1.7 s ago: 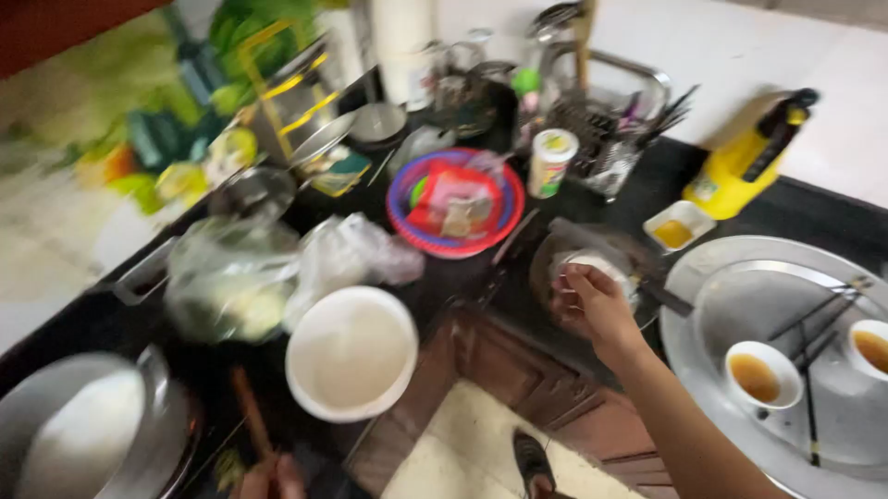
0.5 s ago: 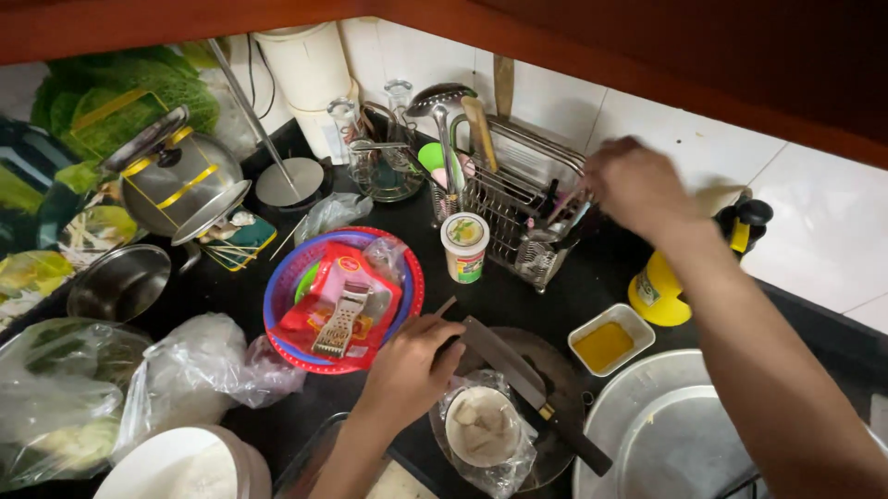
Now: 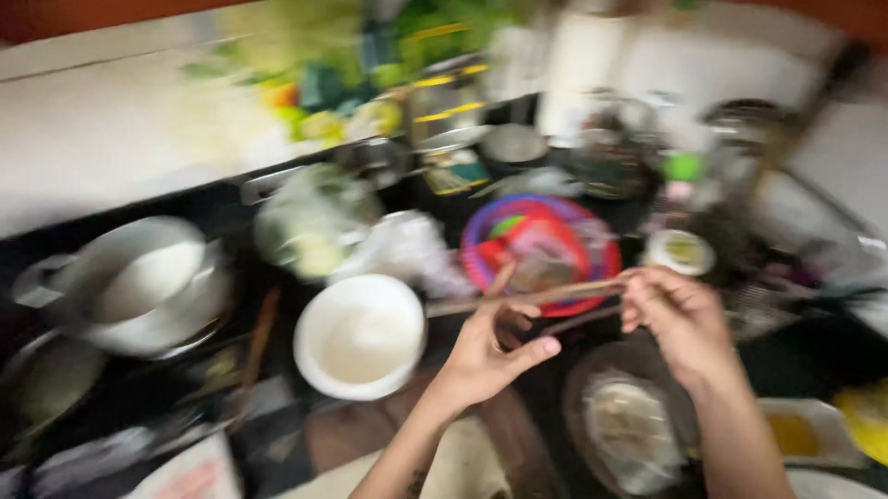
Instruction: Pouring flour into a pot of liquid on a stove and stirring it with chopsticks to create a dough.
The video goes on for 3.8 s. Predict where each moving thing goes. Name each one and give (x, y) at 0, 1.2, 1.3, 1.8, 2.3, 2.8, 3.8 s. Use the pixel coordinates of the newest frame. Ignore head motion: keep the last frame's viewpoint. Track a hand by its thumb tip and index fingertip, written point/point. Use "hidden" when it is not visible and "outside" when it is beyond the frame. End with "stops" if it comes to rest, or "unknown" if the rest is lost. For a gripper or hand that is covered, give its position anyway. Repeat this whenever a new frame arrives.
square cloth pot holder with black trim: (187, 474) (187, 474) (187, 474) (187, 474) (187, 474) (187, 474) (120, 479)
light brown wooden chopsticks: (534, 298) (56, 476) (51, 482) outside outside outside outside
small black frying pan: (53, 381) (22, 373) (24, 373) (11, 371) outside (43, 372) (14, 384)
left hand: (551, 350)/(534, 318) (88, 465)/(91, 479) (86, 468)/(89, 479) (66, 475)/(69, 496) outside (50, 491)/outside outside/(6, 479)
right hand: (637, 287)/(622, 280) (240, 349)/(247, 368) (247, 338)/(253, 355) (228, 335)/(230, 354) (195, 348)/(195, 366) (147, 433)/(157, 439) (75, 492)/(96, 492)

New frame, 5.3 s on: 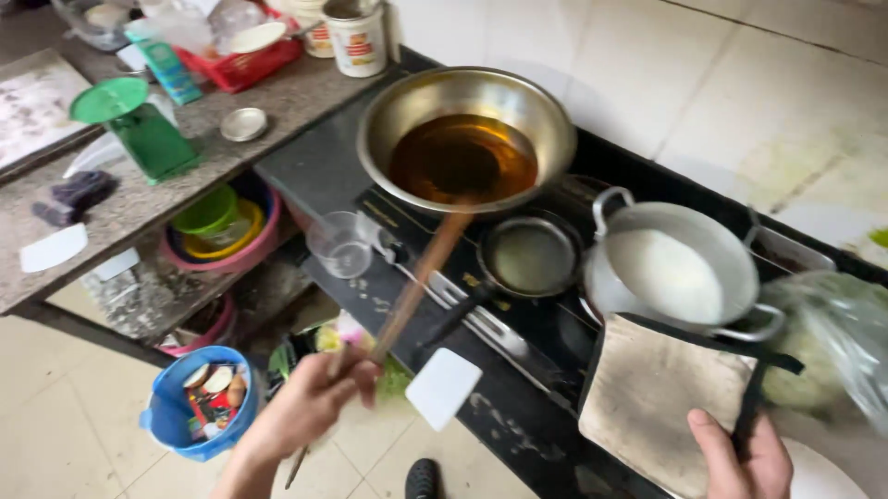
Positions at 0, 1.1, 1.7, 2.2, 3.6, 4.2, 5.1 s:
square cloth pot holder with black trim: (666, 402) (595, 366) (583, 414) outside outside outside (486, 383)
light brown wooden chopsticks: (402, 308) (374, 213) stops
dark brown wooden chopsticks: hidden hidden hidden hidden outside outside (461, 347)
clear plastic cup: (340, 244) (328, 232) (301, 251) (541, 373) hidden hidden hidden
left hand: (366, 376)/(378, 383) (363, 258)/(373, 266) (302, 292)/(293, 272) (493, 406)/(487, 398) outside outside (466, 365)/(459, 358)
right hand: (703, 429)/(718, 384) (604, 379)/(616, 352) (596, 422)/(617, 401) outside outside outside (549, 372)/(547, 392)

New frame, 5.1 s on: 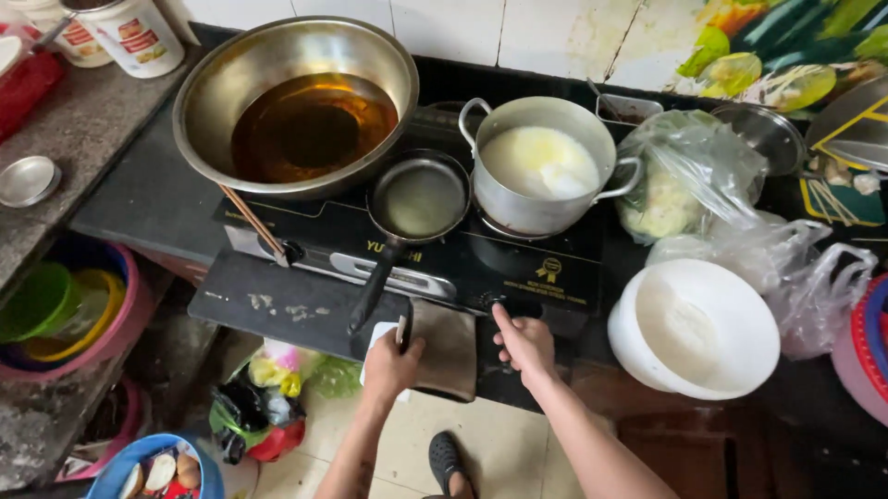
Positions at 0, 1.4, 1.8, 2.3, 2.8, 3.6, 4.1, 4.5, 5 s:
white plastic flour bowl: (694, 328) (694, 328) (684, 330) (861, 166) (716, 78) (614, 78) (588, 66) stops
dark brown wooden chopsticks: (407, 327) (515, 350) (506, 366) (481, 298) (421, 250) (407, 226) (423, 157) (405, 172) (402, 180)
left hand: (419, 342)/(409, 338) (544, 340)/(534, 351) (527, 360)/(522, 364) (467, 283)/(479, 289) (392, 236)/(417, 240) (390, 215)/(411, 213) (409, 149)/(428, 147) (400, 165)/(418, 163) (391, 175)/(406, 173)
right hand: (494, 313)/(500, 330) (786, 362)/(808, 366) (746, 360)/(737, 357) outside (749, 123)/(771, 116) (602, 143)/(638, 131) (582, 147)/(615, 128) (578, 150)/(610, 131) (583, 158)/(614, 138)

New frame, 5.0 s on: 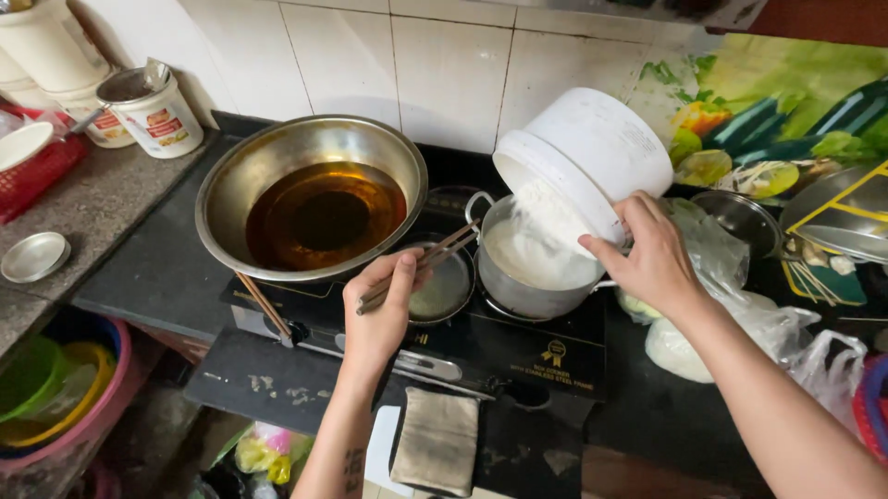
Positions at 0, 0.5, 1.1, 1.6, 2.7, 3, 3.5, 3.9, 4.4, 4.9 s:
white plastic flour bowl: (581, 169) (598, 163) (787, 250) (737, 447) (697, 431) stops
square cloth pot holder with black trim: (436, 441) (436, 441) (436, 441) (436, 441) (432, 447) (437, 430) (552, 342) (608, 329) (708, 337) (620, 303)
dark brown wooden chopsticks: (419, 266) (417, 274) (448, 275) (495, 312) (392, 377) (361, 346) (436, 354) (553, 398) (672, 278) (536, 248)
left hand: (409, 262)/(422, 259) (410, 266)/(423, 262) (436, 269)/(451, 266) (485, 297)/(501, 297) (379, 366)/(397, 358) (344, 341)/(366, 333) (492, 327)/(469, 325) (623, 393)/(601, 388) (707, 293)/(670, 290) (559, 246)/(546, 259)
right hand: (586, 247)/(614, 231) (597, 227)/(632, 219) (861, 321)/(853, 318) (765, 498)/outside outside/(436, 453) (463, 447)/(461, 419) (604, 355)/(567, 343) (634, 369)/(600, 332) (732, 329)/(713, 332) (617, 282)/(624, 303)

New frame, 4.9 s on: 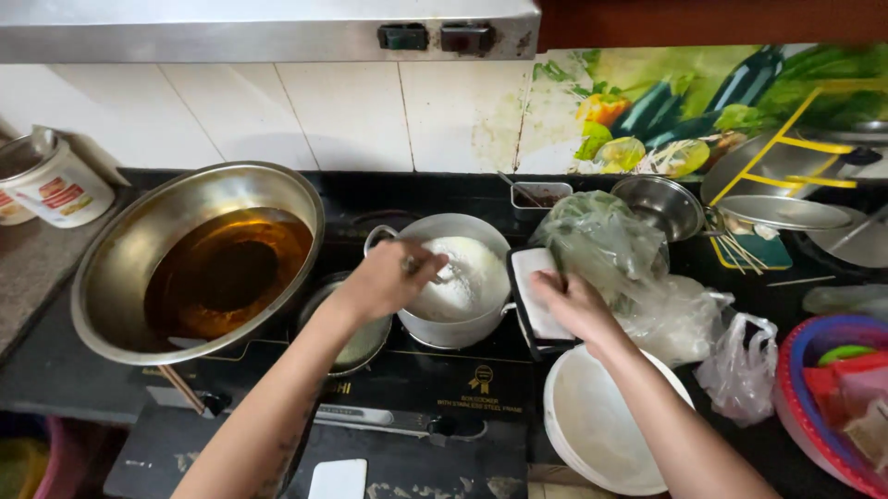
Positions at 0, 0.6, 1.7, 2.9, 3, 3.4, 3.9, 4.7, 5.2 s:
dark brown wooden chopsticks: (420, 269) (440, 292) (436, 279) (452, 294) (430, 276) (427, 293) (444, 282) (440, 296) (459, 281)
left hand: (441, 265)/(436, 277) (456, 295)/(443, 305) (442, 290)/(437, 298) (461, 299)/(449, 304) (445, 291)/(434, 297) (440, 303)/(438, 311) (450, 291)/(445, 298) (450, 305)/(445, 315) (470, 289)/(467, 297)

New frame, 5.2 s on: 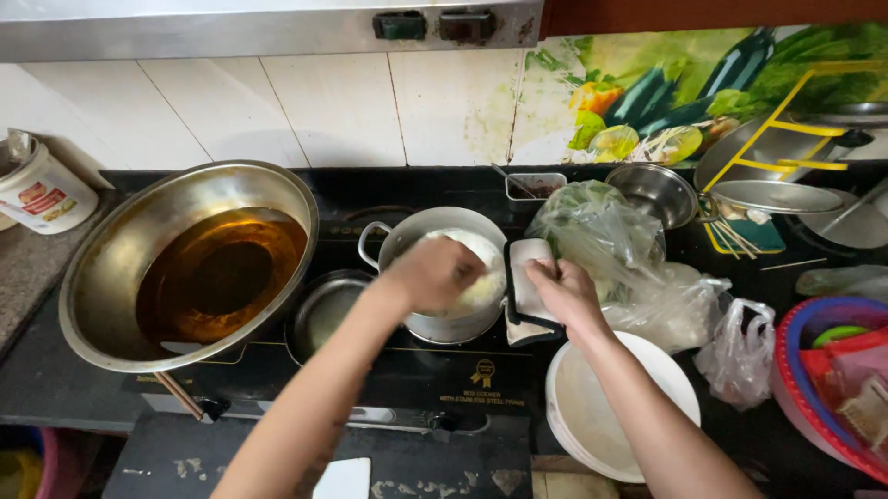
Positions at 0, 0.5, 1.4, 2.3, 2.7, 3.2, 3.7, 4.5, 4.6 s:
dark brown wooden chopsticks: (462, 273) (451, 285) (446, 289) (411, 267) (426, 282) (466, 286) (445, 263) (420, 276) (443, 313)
left hand: (474, 281)/(471, 289) (460, 289)/(454, 299) (460, 297)/(453, 304) (433, 283)/(432, 283) (446, 296)/(437, 302) (474, 298)/(465, 306) (462, 274)/(459, 276) (439, 292)/(433, 297) (455, 314)/(448, 319)

